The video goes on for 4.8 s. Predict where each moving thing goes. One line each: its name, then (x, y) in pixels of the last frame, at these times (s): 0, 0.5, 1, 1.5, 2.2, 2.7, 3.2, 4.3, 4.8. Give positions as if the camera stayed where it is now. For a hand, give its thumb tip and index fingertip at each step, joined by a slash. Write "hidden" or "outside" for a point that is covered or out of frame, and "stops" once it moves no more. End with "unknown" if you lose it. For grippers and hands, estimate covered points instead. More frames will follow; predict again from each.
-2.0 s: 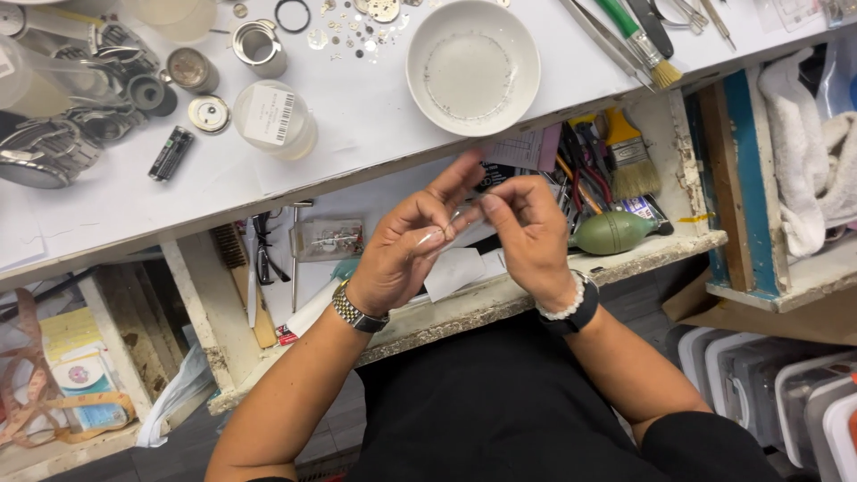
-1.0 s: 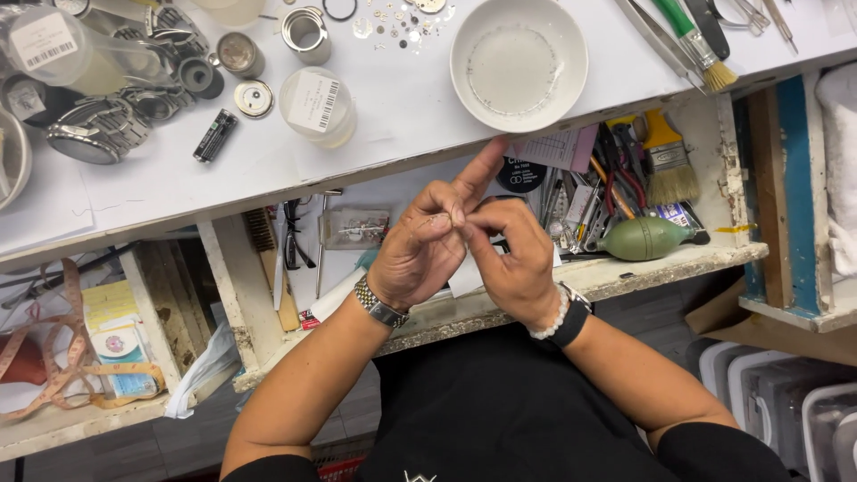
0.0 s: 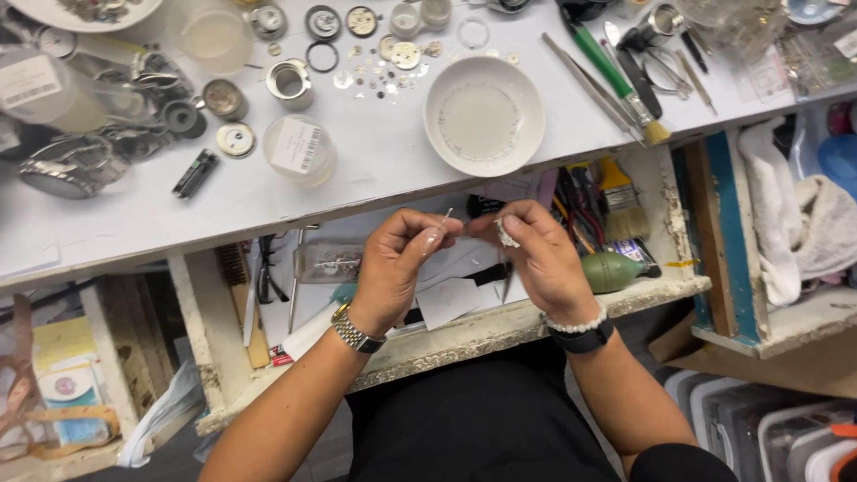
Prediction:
thin wire watch mainspring: (447, 216) (456, 240) (461, 253) (471, 257) (726, 319) (743, 316) (594, 290) (454, 256) (476, 237)
small crumpled white tissue: (508, 232) (459, 245) (463, 263) (489, 285) (677, 349) (846, 364) (618, 295) (451, 279) hidden
left hand: (438, 230)/(440, 227) (457, 243)/(453, 236) (464, 251)/(461, 249) (450, 244)/(451, 244) (432, 233)/(433, 231) (425, 230)/(427, 233) (440, 240)/(439, 240) (456, 251)/(452, 249) (461, 245)/(459, 244)
right hand: (507, 216)/(497, 215) (472, 243)/(459, 225) (469, 253)/(463, 238) (488, 280)/(486, 265) (659, 350)/(665, 322) (828, 351)/(814, 340) (613, 280)/(636, 276) (465, 271)/(463, 266) (492, 261)/(498, 244)

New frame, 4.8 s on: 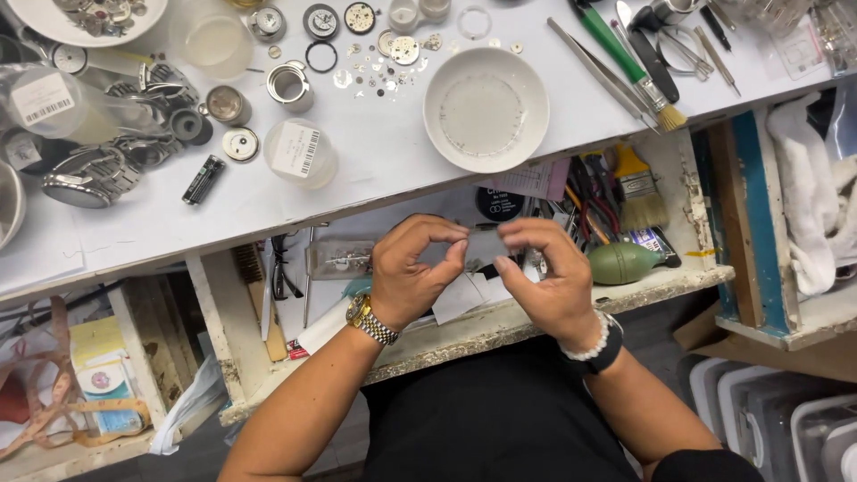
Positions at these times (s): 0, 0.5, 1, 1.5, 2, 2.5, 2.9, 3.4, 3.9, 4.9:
thin wire watch mainspring: (482, 230) (472, 234) (473, 231) (458, 241) (467, 251) (454, 239) (480, 232) (463, 247) (464, 240) (464, 235)
left hand: (467, 239)/(465, 238) (463, 236)/(465, 237) (474, 243)/(465, 230) (456, 243)/(458, 248) (458, 247)/(452, 260) (451, 240)/(451, 247) stops
right hand: (499, 254)/(504, 237) (481, 235)/(475, 219) (484, 233)/(470, 224) (469, 243)/(461, 241) (483, 236)/(475, 241) (460, 234)/(455, 235) (514, 207)/(511, 209) (466, 239)/(463, 247) (472, 236)/(466, 235) (470, 229)/(464, 221)

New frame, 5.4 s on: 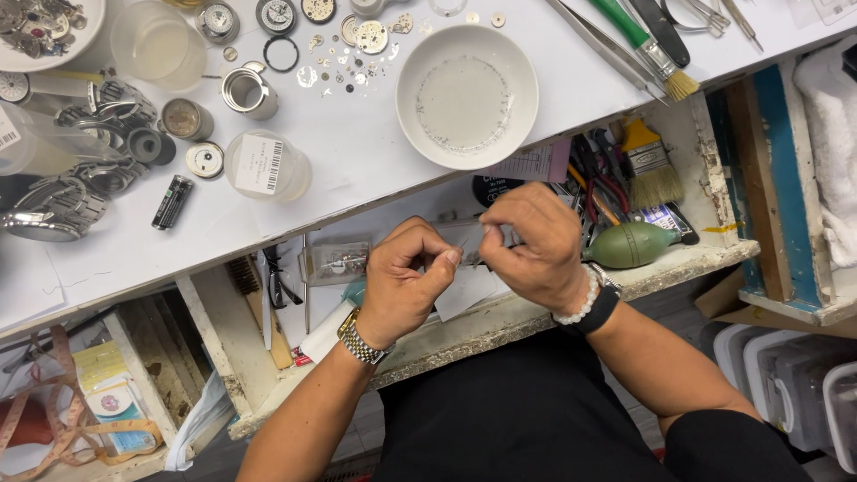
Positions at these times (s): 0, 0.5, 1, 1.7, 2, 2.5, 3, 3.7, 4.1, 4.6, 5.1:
thin wire watch mainspring: (471, 237) (477, 229) (463, 235) (465, 225) (465, 222) (503, 225) (480, 232) (481, 245) (485, 243) (445, 242) (429, 293)
left hand: (457, 249)/(453, 262) (454, 243)/(454, 250) (454, 239)/(458, 250) (457, 237)/(462, 232) (449, 236)/(449, 237) (449, 263)/(448, 271) (399, 286)/(397, 305) (356, 307)/(353, 318) (344, 311)/(342, 322) (319, 303)/(324, 316) (310, 334)/(314, 348)
right hand: (493, 218)/(483, 223) (507, 218)/(493, 203) (474, 223)/(466, 224) (480, 221)/(472, 216) (486, 212)/(478, 210) (561, 199)/(567, 201) (600, 196)/(599, 190) (634, 184)/(633, 185) (643, 183)/(639, 184) (605, 199)/(608, 193) (539, 256)/(529, 242)

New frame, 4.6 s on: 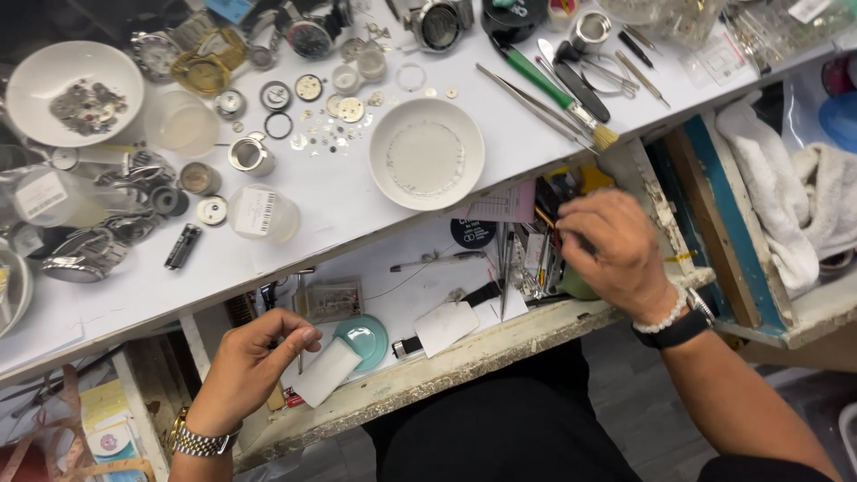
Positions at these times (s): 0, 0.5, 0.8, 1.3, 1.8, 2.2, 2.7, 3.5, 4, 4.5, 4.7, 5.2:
white ceramic bowl: (426, 154) (426, 154) (426, 154) (420, 157) (254, 111) (148, 118) (133, 119) (133, 119) (128, 124) (66, 113) (0, 139) (1, 195)
thin wire watch mainspring: (422, 272) (407, 317) (414, 318) (425, 320) hidden hidden hidden hidden hidden hidden hidden hidden
left hand: (310, 331)/(315, 344) (299, 358)/(303, 372) (372, 335)/(375, 344) (427, 292)/(423, 297) (440, 292)/(437, 288) (433, 287)/(430, 285) (429, 288)/(431, 282) (440, 284)/(442, 276) stops
right hand: (560, 229)/(562, 223) (503, 280)/(494, 268) (457, 228)/(476, 137) (419, 219)/(423, 93) (269, 174)/(236, 39) (170, 171)/(122, 54) (142, 160)/(99, 37) (197, 203)/(92, 52) (143, 199)/(77, 60) (85, 197)/outside (41, 226)/outside (34, 265)/outside

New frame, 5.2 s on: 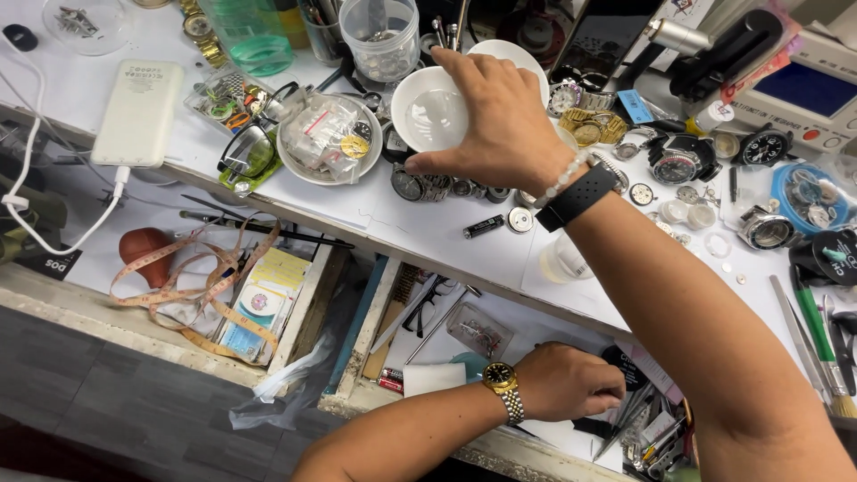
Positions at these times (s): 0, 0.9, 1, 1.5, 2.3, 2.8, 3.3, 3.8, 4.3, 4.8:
long steel tweezers: (798, 339) (798, 339) (798, 339) (798, 339) (820, 308) (789, 362) (817, 379) outside (808, 302) outside
tiny round watch barrel: hidden (743, 281) (743, 281) (743, 281) (743, 281) (759, 287) (695, 312) (684, 310) stops
left hand: (613, 400)/(611, 397) (652, 415)/(654, 402) (635, 415)/(640, 383) (645, 384)/(671, 357) (611, 388)/(634, 390) (614, 391)/(631, 391) (617, 393)/(632, 394) (617, 399)/(632, 393) (608, 383)/(629, 385) (604, 392)/(624, 393)
right hand: (407, 168)/(434, 52) (613, 416)/(636, 375) (610, 417)/(619, 377) (637, 395)/(634, 387) (829, 354)/(840, 331) (764, 359)/(775, 345) (784, 370)/(789, 355) outside (780, 304)/(808, 298) (707, 394)/(713, 384)

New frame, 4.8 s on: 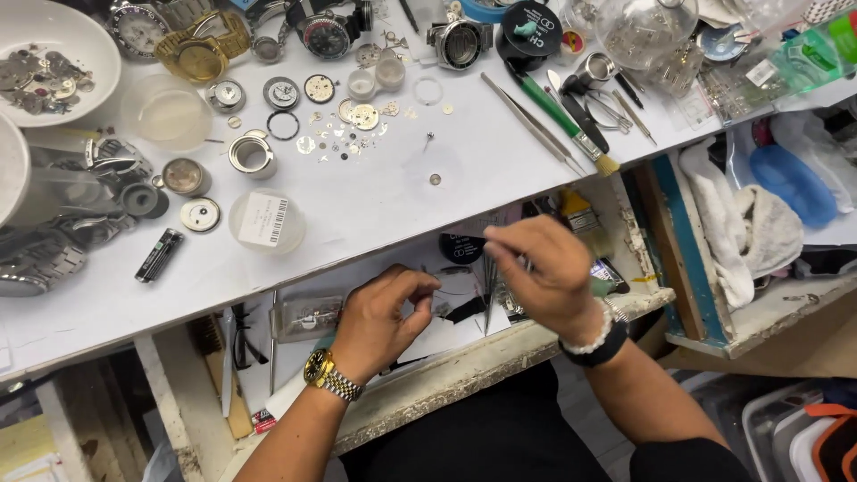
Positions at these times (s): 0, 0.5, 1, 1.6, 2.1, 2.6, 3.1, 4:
green rubber air blower: (599, 287) (583, 288) (569, 289) (444, 152) (443, 145) (445, 145) (445, 143) (452, 135)
left hand: (425, 300)/(438, 289) (425, 310)/(431, 304) (417, 306)/(424, 299) (411, 306)/(421, 297) (413, 307)/(421, 297) (414, 308)/(421, 298) (414, 307)/(426, 292) (414, 311)/(424, 301)
right hand: (488, 248)/(484, 237) (510, 266)/(509, 246) (562, 289)/(539, 265) (480, 108)/(446, 118) (488, 86)/(446, 117) (509, 106)/(442, 117) (509, 97)/(446, 109) (520, 81)/(458, 103)

